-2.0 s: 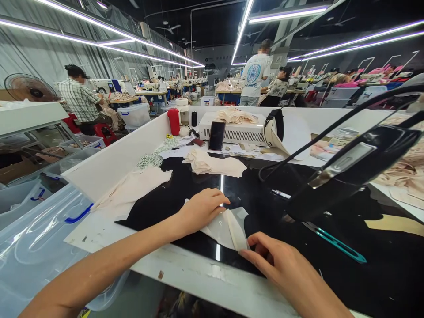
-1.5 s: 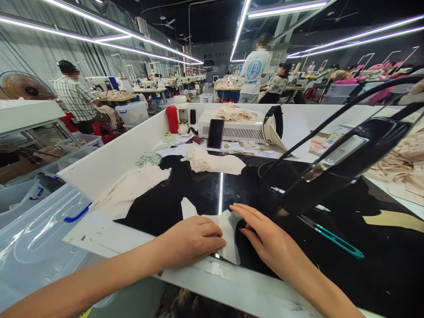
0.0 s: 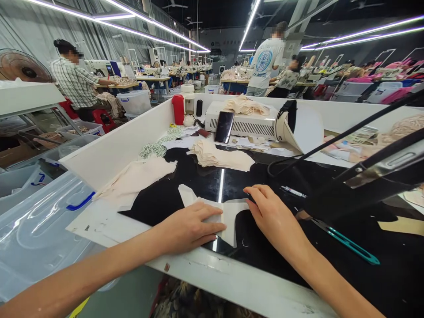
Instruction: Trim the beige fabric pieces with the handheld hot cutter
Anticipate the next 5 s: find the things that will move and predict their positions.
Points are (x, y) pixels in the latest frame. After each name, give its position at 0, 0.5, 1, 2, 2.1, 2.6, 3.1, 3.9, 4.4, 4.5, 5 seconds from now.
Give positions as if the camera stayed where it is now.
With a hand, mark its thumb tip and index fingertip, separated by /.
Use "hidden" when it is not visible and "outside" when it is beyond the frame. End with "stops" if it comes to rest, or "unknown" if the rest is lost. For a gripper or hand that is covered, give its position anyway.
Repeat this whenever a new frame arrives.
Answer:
black handheld hot cutter: (368, 181) (368, 181) (385, 176) (324, 207) (319, 205) (317, 207) (316, 204) stops
left hand: (217, 237)/(224, 228) (220, 238)/(228, 226) (230, 244)/(236, 233) (240, 243)/(239, 246) (241, 243)/(239, 246) (241, 238)/(239, 239) (236, 234)/(241, 241) (233, 242)/(237, 244) stops
right hand: (249, 199)/(241, 196) (265, 223)/(242, 218) (335, 192)/(384, 164) (294, 212)/(298, 196) (294, 209)/(295, 194) (285, 211)/(297, 193) (285, 209)/(297, 192) (284, 206)/(300, 191) (286, 207)/(301, 190) (287, 206)/(301, 189) (287, 201)/(305, 188)

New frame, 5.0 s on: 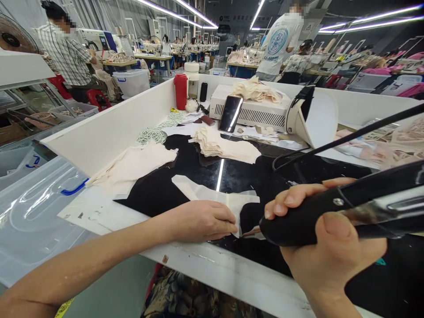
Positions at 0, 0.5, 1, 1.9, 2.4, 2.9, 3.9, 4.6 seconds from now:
black handheld hot cutter: (351, 206) (346, 201) (345, 199) (358, 211) (407, 186) (395, 195) (385, 190) (379, 188)
pale beige fabric piece: (217, 200) (216, 199) (216, 199) (215, 205) (209, 215) (199, 212) stops
left hand: (230, 233)/(236, 235) (231, 232)/(237, 235) (233, 232)/(237, 234) (231, 236)/(232, 237) (241, 229)/(239, 231) (248, 220)/(240, 221) (250, 221)/(242, 226) (248, 221)/(239, 227)
right hand: (310, 201)/(328, 185) (300, 197)/(320, 183) (295, 193)/(316, 182) (305, 213)/(316, 193) (342, 176)/(356, 177) (324, 188)/(338, 190) (329, 185)/(335, 184) (310, 181)/(332, 185)

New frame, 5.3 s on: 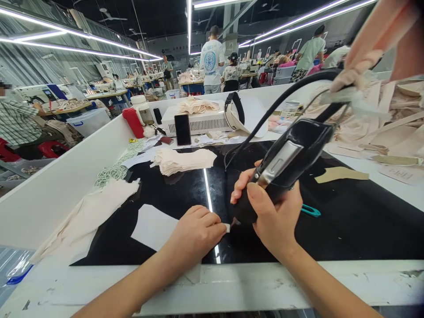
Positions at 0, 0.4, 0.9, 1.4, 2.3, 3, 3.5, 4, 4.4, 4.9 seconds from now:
black handheld hot cutter: (278, 168) (274, 172) (274, 170) (286, 173) (287, 171) (288, 173) (288, 173) (288, 169) (273, 174) (286, 175)
pale beige fabric piece: (178, 235) (178, 235) (178, 235) (182, 235) (184, 237) (184, 237) (184, 235) (184, 235) stops
left hand: (224, 227)/(223, 232) (225, 227)/(222, 232) (226, 228)/(224, 232) (216, 232)/(218, 237) (215, 235)/(221, 242) (208, 238)/(221, 246) (211, 244)/(226, 244) (212, 244)/(226, 245) (217, 249)/(229, 248) (214, 248)/(227, 248)
right hand: (244, 179)/(257, 172) (233, 178)/(255, 173) (232, 179)/(253, 174) (245, 185)/(261, 177) (245, 184)/(264, 181) (244, 185)/(265, 183) (245, 185)/(265, 183) (244, 181)/(263, 176) (234, 187)/(251, 183) (243, 185)/(260, 175)

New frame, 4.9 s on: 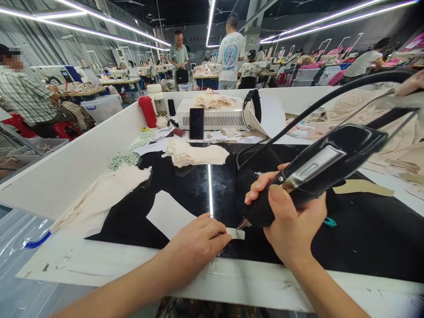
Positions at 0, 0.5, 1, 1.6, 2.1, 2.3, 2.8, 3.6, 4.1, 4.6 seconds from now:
black handheld hot cutter: (313, 175) (311, 175) (309, 179) (316, 180) (324, 189) (328, 193) (328, 194) (300, 174) (289, 171) (286, 176)
left hand: (219, 239)/(231, 241) (216, 239)/(227, 244) (216, 239)/(228, 244) (208, 234)/(223, 234) (203, 232)/(213, 238) (204, 234)/(212, 242) (223, 257)/(218, 235) (234, 284)/(227, 236) (236, 285)/(228, 238) (229, 273)/(225, 238)
right hand: (264, 180)/(281, 173) (263, 181)/(277, 173) (262, 187)/(275, 176) (264, 188)/(279, 177) (266, 197)/(286, 191) (268, 201)/(288, 193) (267, 200)/(289, 192) (252, 181)/(272, 172) (244, 179)/(261, 170) (240, 185)/(260, 176)

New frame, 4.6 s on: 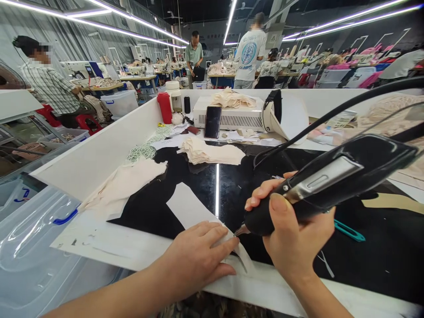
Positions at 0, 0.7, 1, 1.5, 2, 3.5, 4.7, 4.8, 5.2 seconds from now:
black handheld hot cutter: (323, 184) (323, 186) (314, 180) (304, 176) (318, 165) (336, 196) (330, 201) (330, 200) (327, 202)
pale beige fabric piece: (207, 225) (207, 226) (207, 226) (208, 226) (207, 217) (199, 232) (198, 230) stops
left hand: (240, 276)/(237, 241) (233, 278)/(231, 246) (235, 281)/(231, 245) (236, 281)/(232, 246) (203, 230)/(220, 232) (234, 257)/(234, 260) (225, 247)/(230, 244) stops
right hand: (266, 188)/(286, 180) (267, 191)/(289, 184) (260, 185)/(282, 178) (254, 181)/(276, 174) (269, 166)/(292, 169) (279, 203)/(292, 188) (277, 202)/(290, 190) stops

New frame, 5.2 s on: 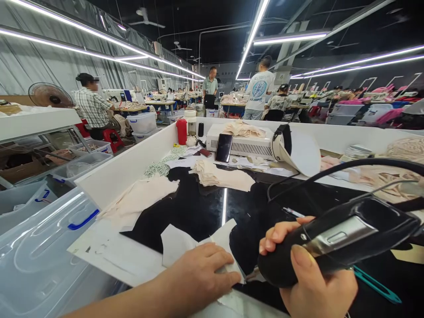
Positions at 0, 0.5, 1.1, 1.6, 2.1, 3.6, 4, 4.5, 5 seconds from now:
black handheld hot cutter: (338, 243) (343, 231) (328, 221) (312, 218) (317, 239) (310, 239) (311, 240) (319, 238) (334, 228)
pale beige fabric piece: (205, 253) (205, 254) (204, 255) (204, 253) (203, 263) stops
left hand: (232, 282)/(239, 278) (227, 281)/(239, 280) (228, 279)/(241, 280) (233, 286)/(240, 280) (241, 294)/(240, 284) (229, 287)/(232, 277) (227, 286)/(232, 277) (228, 289)/(234, 278) (229, 292)/(236, 281)
right hand: (285, 233)/(300, 225) (290, 226)/(304, 217) (276, 216)/(292, 211) (269, 212)/(284, 209) (274, 232)/(288, 223) (271, 232)/(285, 225) (271, 232)/(286, 225) (274, 232)/(290, 224) (282, 225)/(294, 218)

